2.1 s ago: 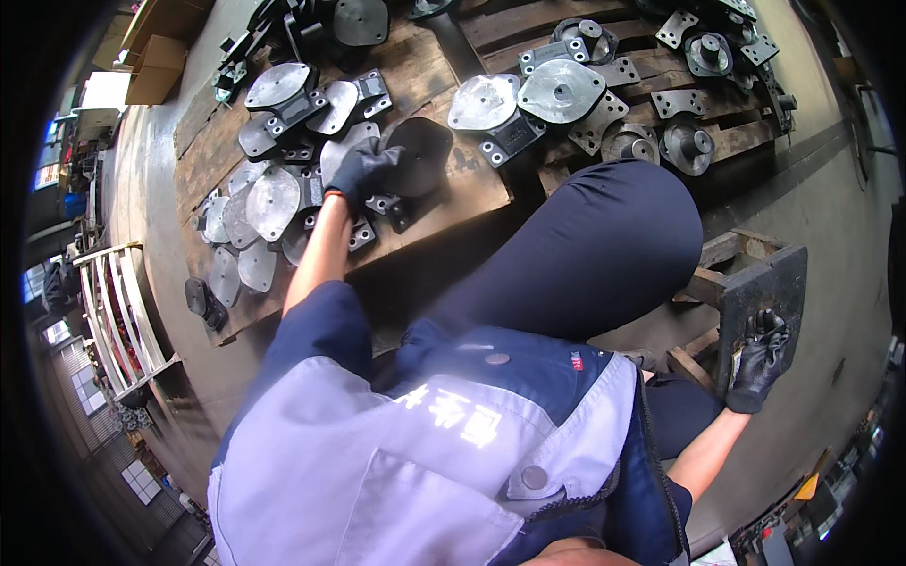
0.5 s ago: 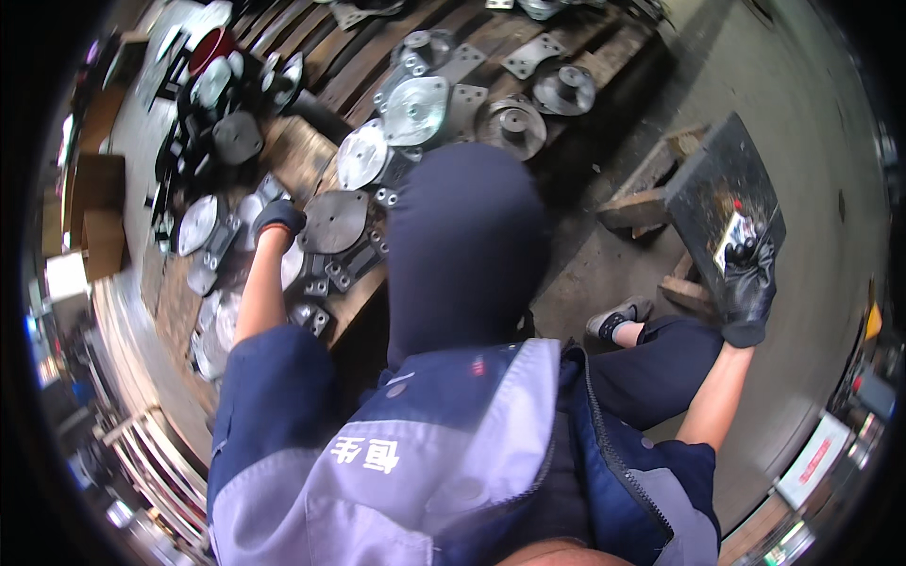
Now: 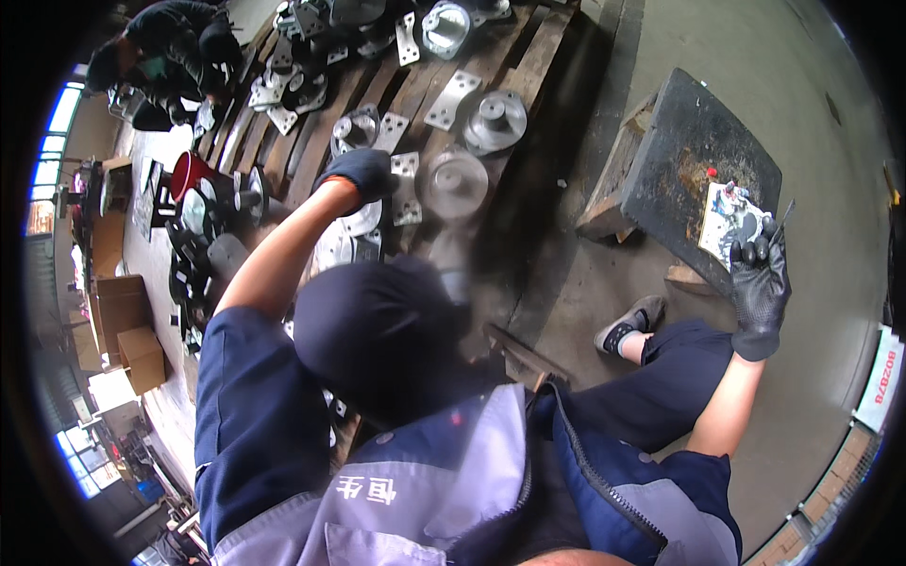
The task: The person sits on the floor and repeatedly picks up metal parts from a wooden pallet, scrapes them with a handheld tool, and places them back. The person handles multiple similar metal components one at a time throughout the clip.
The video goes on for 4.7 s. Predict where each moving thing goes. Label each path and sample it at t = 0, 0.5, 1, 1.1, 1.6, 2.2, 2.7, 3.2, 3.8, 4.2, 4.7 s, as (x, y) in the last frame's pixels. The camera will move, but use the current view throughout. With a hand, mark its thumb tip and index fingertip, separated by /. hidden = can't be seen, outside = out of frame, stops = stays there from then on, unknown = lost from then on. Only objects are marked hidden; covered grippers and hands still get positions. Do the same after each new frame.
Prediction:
metal mount with oval plate and stamped bracket: (440, 31) (440, 31) (440, 31) (454, 24) (438, 25) (406, 73) (419, 77) (413, 90) (665, 156) (662, 145) (677, 143)
thin flat metal scraper: (781, 224) (789, 231) (786, 230) (787, 225) (766, 198) (778, 209) (773, 205) (756, 213) (813, 270) (808, 289) (809, 296)
left hand: (396, 179)/(386, 175) (478, 124)/(470, 125) (452, 26)/(439, 11) (460, 22)/(451, 3) (446, 42)/(434, 31) (480, 133)/(471, 119) (427, 87)/(436, 81) (392, 86)/(389, 86) (624, 132)/(630, 108) (665, 96)/(675, 95) (694, 79)/(694, 63)
right hand: (777, 246)/(767, 218) (780, 247)/(774, 226) (786, 238)/(781, 214) (783, 235)/(780, 210) (768, 209)/(763, 186) (775, 217)/(772, 197) (771, 202)/(766, 187) (771, 226)/(761, 204) (803, 291)/(795, 260) (798, 315)/(791, 285) (798, 316)/(792, 289)

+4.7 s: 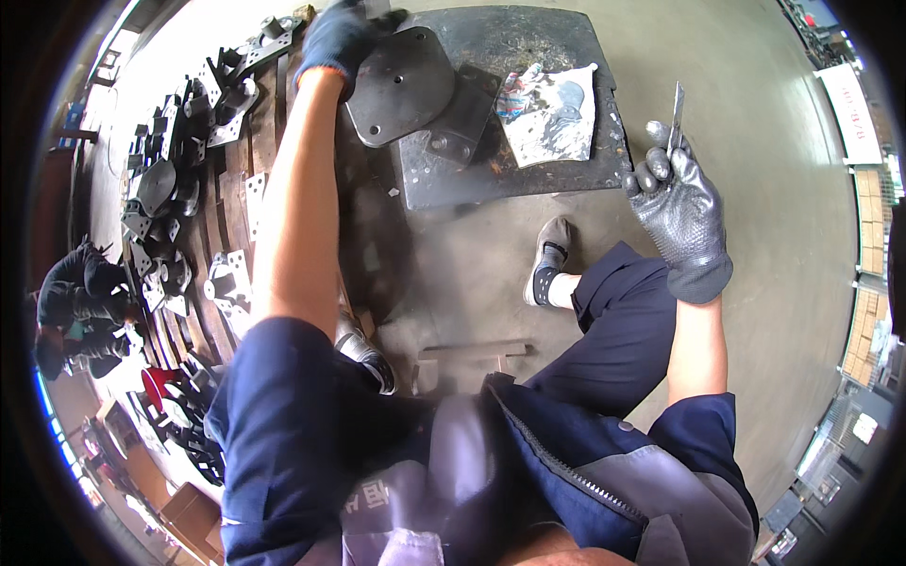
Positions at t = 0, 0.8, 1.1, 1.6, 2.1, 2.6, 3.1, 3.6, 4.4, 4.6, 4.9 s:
metal mount with oval plate and stamped bracket: (419, 95) (402, 134) (404, 124) (419, 122) (431, 97) (419, 97) stops
thin flat metal scraper: (677, 116) (667, 127) (668, 125) (673, 122) (676, 153) (620, 155) (601, 137) (599, 132) (590, 133) (586, 131) (579, 117)
left hand: (389, 24)/(384, 8) (348, 148)/(343, 152) (329, 123)/(353, 112) (340, 103)/(363, 87) (355, 69)/(371, 73) (353, 94)/(366, 87) (473, 176)/(448, 156) (539, 200)/(525, 156) stops
right hand: (680, 150)/(649, 126) (676, 151)/(647, 135) (676, 154)/(650, 136) (679, 151)/(655, 132) (685, 175)/(662, 160) (632, 171)/(630, 159) (608, 140)/(604, 132) (609, 144)/(606, 129) (601, 144)/(595, 128) (595, 145)/(589, 132) (595, 141)/(590, 130)

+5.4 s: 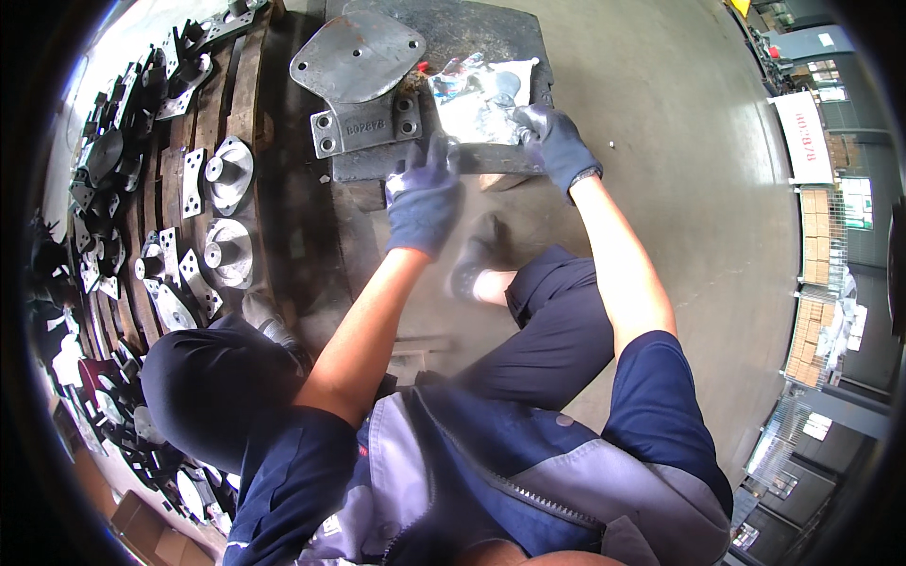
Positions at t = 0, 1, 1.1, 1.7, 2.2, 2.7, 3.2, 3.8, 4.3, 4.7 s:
metal mount with oval plate and stamped bracket: (360, 81) (360, 86) (371, 85) (376, 82) (369, 90) (372, 90) stops
thin flat metal scraper: (517, 115) (500, 121) (480, 105) (388, 123) (382, 125) (386, 127) (409, 125) (380, 130) (410, 124) (420, 123)
left hand: (462, 188)/(455, 144) (320, 120)/(317, 109) (329, 133)/(322, 105) (316, 56)/(338, 46) (311, 58)/(335, 42) (309, 56)/(333, 43) (312, 56)/(335, 43) (307, 55)/(333, 42) (314, 55)/(338, 44) (320, 73)/(335, 61)
right hand: (524, 131)/(515, 116) (514, 133)/(508, 125) (496, 135)/(490, 127) (427, 128)/(408, 117) (394, 117)/(417, 130) (411, 133)/(409, 126) (438, 129)/(429, 125) (411, 130)/(396, 130) (441, 123)/(426, 120) (451, 144)/(434, 125)

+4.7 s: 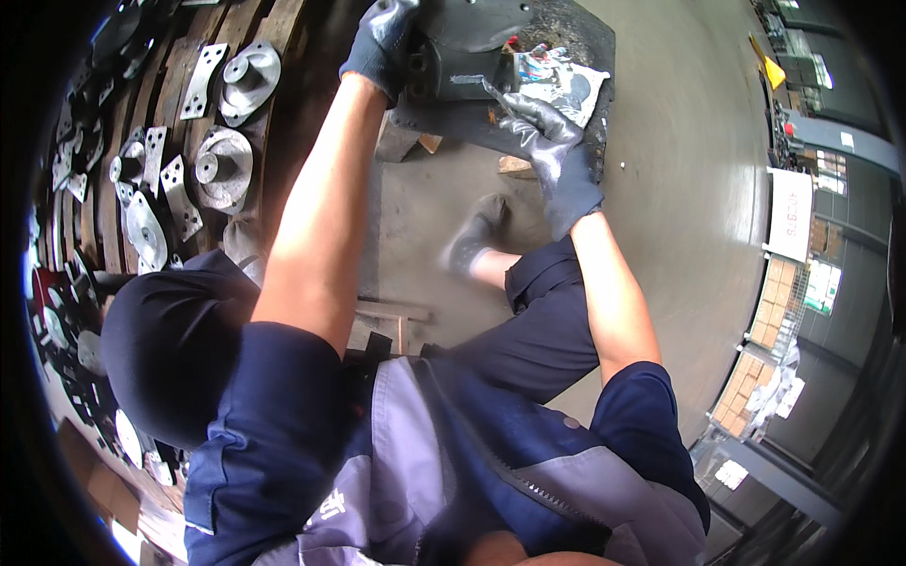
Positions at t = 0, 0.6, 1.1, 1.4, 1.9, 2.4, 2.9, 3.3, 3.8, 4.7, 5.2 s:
metal mount with oval plate and stamped bracket: (460, 42) (423, 42) (413, 42) (418, 41) (422, 43) stops
thin flat metal scraper: (494, 92) (493, 100) (474, 84) (475, 78) (473, 79) (483, 77) (470, 78) (449, 94) (481, 75) (473, 78) (449, 95)
left hand: (417, 0)/outside outside/(382, 3) (369, 30)/(371, 16) (371, 49)/(353, 17) (367, 39)/(358, 20) (352, 13)/(374, 8) (339, 14)/(369, 12) (358, 16)/(370, 21) (373, 20)/(365, 14) (353, 11)/(377, 10) (362, 10)/(381, 10)
right hand: (517, 124)/(508, 100) (508, 133)/(499, 112) (498, 125)/(494, 90) (501, 119)/(494, 86) (497, 124)/(493, 105) (499, 115)/(499, 89) (480, 119)/(478, 99) (465, 128)/(457, 113) (498, 110)/(493, 89) (482, 116)/(482, 97) (458, 130)/(457, 113)

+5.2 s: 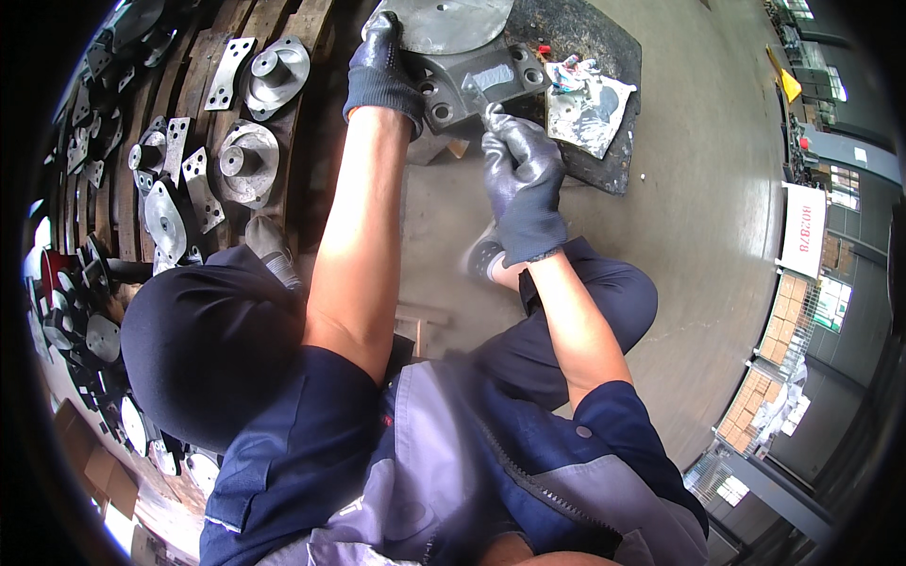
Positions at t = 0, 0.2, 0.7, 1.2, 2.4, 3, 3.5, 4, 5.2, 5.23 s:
thin flat metal scraper: (484, 102) (474, 109) (567, 112) (610, 147) (599, 141) (597, 133) (599, 132) (587, 122) (519, 95) (520, 97)
left hand: (399, 12)/(416, 13) (411, 21)/(412, 19) (379, 15)/(412, 10) (382, 20)/(395, 24) (381, 12)/(417, 25) (384, 15)/(420, 21) (390, 11)/(419, 18) (385, 12)/(415, 14) (389, 14)/(404, 11) (389, 14)/(403, 12)
right hand: (491, 138)/(492, 121) (485, 141)/(486, 127) (579, 134)/(574, 115) (617, 161)/(618, 156) (606, 156)/(605, 144) (595, 148)/(596, 137) (598, 143)/(595, 141) (585, 142)/(584, 134) (540, 135)/(539, 123) (541, 135)/(540, 123)

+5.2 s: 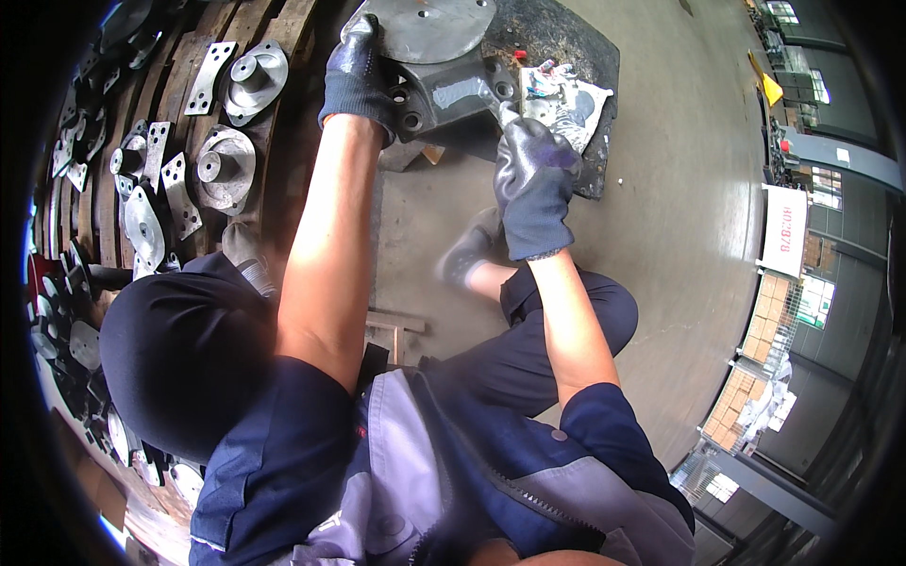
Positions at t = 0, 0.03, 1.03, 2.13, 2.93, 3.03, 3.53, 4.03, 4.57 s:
metal mount with oval plate and stamped bracket: (437, 58) (437, 58) (436, 59) (437, 59) (437, 59) (437, 60) (434, 58) (433, 46) (51, 248)
thin flat metal scraper: (493, 100) (494, 102) (478, 103) (488, 102) (458, 115) (451, 120) (547, 123) (525, 87) (524, 95)
left hand: (366, 19)/(381, 17) (366, 20)/(381, 17) (365, 19)/(382, 17) (365, 19)/(383, 17) (372, 23)/(379, 20) (363, 21)/(382, 18) (358, 17)/(387, 12) outside (60, 166)/(65, 146)
right hand: (513, 139)/(512, 128) (515, 140)/(514, 128) (485, 136)/(491, 118) (496, 135)/(501, 117) (464, 146)/(467, 126) (457, 149)/(460, 129) (541, 137)/(531, 122) (521, 103)/(483, 85) (545, 64)/(501, 34)

